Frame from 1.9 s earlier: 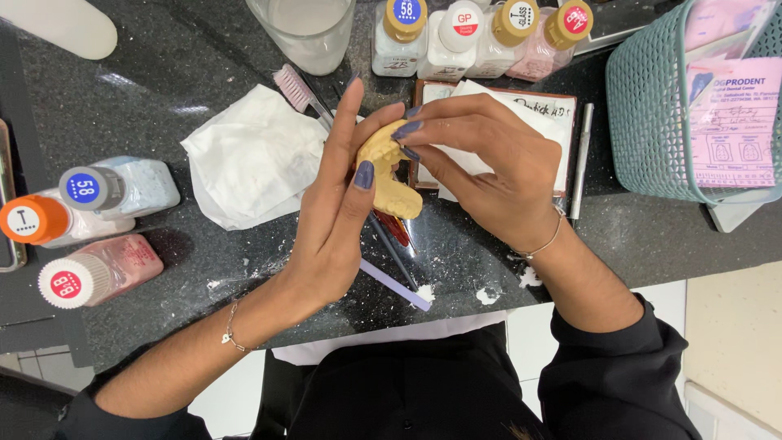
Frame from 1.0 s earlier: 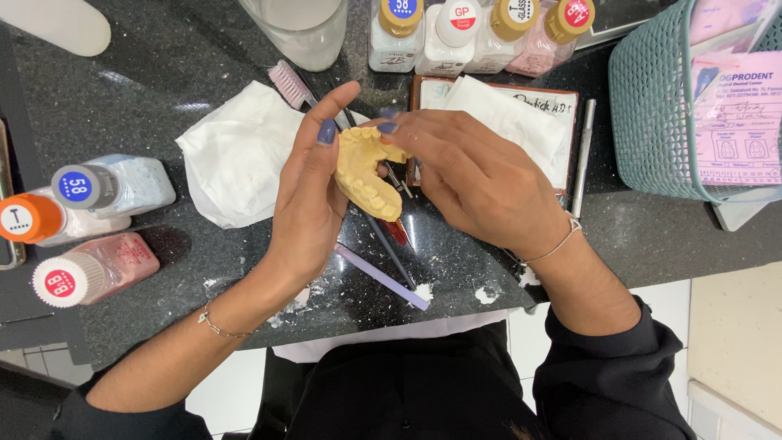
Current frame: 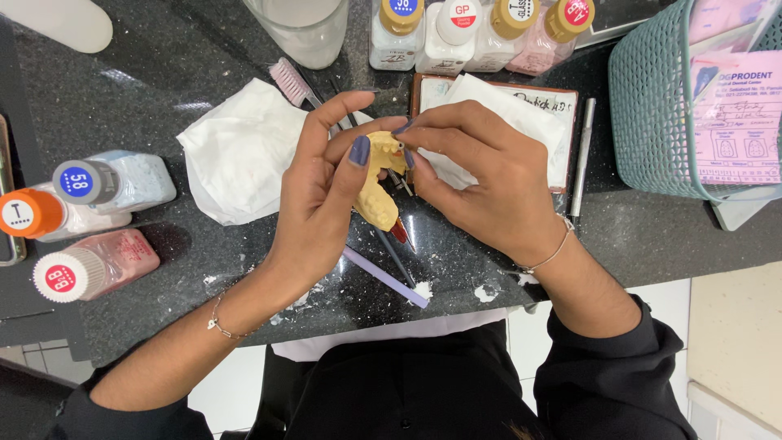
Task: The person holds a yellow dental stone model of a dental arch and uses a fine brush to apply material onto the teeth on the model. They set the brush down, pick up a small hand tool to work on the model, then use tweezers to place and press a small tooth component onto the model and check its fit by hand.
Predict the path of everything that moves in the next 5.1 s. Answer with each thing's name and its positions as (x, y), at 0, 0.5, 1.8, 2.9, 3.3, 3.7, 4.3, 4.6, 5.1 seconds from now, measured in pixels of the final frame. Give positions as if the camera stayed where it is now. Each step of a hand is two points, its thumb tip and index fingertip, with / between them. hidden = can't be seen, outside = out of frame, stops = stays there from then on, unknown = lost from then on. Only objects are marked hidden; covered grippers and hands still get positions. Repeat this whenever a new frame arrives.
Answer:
small tooth crown component: (401, 147) (401, 145) hidden (406, 152) (405, 149) (411, 136) (420, 142) (416, 141) (411, 140)
left hand: (361, 150)/(367, 99) (357, 151)/(365, 99) (361, 153)/(372, 99) (357, 145)/(381, 108) (362, 147)/(383, 110) (365, 147)/(385, 113) (359, 147)/(383, 110) (358, 145)/(379, 109) (361, 141)/(379, 106)
right hand: (413, 155)/(407, 134) (412, 155)/(409, 134) (417, 158)/(412, 136) (422, 157)/(421, 140) (422, 160)/(417, 139) (426, 143)/(417, 123) (428, 131)/(421, 127) (418, 141)/(417, 132) (418, 143)/(417, 132)

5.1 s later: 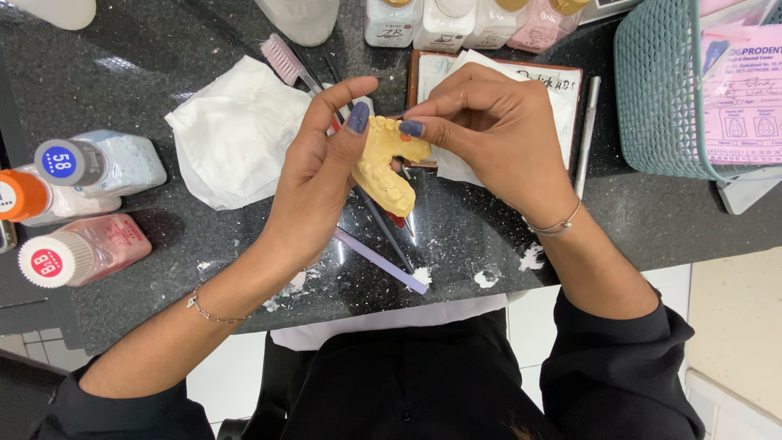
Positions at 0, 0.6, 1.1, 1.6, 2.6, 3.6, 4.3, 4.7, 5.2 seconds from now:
yellow dental arch model: (384, 163) (379, 158) (382, 159) (371, 152) (384, 167) (372, 157) (364, 163) (372, 153) (372, 100)
small tooth crown component: (409, 123) (402, 122) (399, 122) (395, 122) hidden (397, 148) (384, 156) (395, 124) (417, 82)
left hand: (357, 124)/(375, 88) (347, 118)/(373, 86) (353, 120)/(378, 90) (338, 112)/(365, 81) (358, 136)/(375, 90) (345, 166)/(368, 85) (375, 175)/(379, 126) (342, 157)/(363, 91) (351, 129)/(362, 54)
right hand: (416, 127)/(415, 115) (418, 123)/(413, 107) (419, 130)/(412, 115) (419, 148)/(395, 118) (418, 136)/(407, 114) (431, 149)/(418, 98) (419, 178)/(406, 114) (419, 141)/(411, 105) (442, 109)/(441, 80)

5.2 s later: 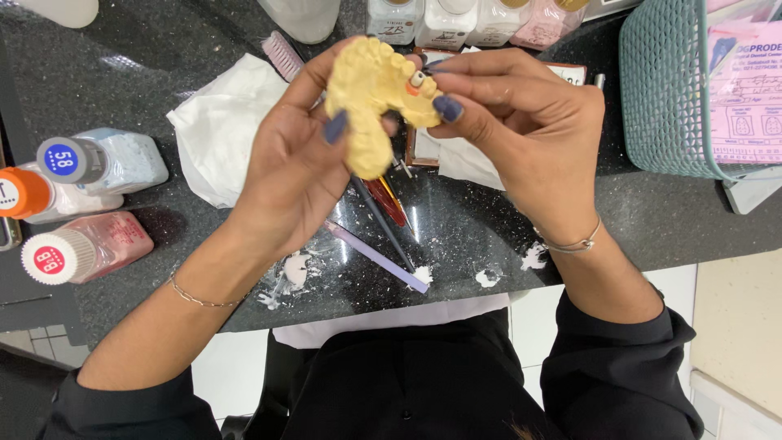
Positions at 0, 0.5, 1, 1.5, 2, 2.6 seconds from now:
yellow dental arch model: (373, 98) (350, 160) (368, 187) (387, 161) (391, 156) (361, 79)
small tooth crown component: (418, 79) (378, 192) (374, 222) (396, 216) (403, 208) (410, 102)
left hand: (351, 127)/(363, 51) (319, 101)/(392, 87) (339, 105)/(406, 113) (381, 220)/(366, 85) (382, 216)/(370, 77) (360, 168)/(309, 56)
right hand: (444, 107)/(442, 78) (378, 244)/(385, 109) (363, 271)/(377, 141) (373, 233)/(411, 120) (377, 237)/(413, 113) (412, 140)/(443, 77)

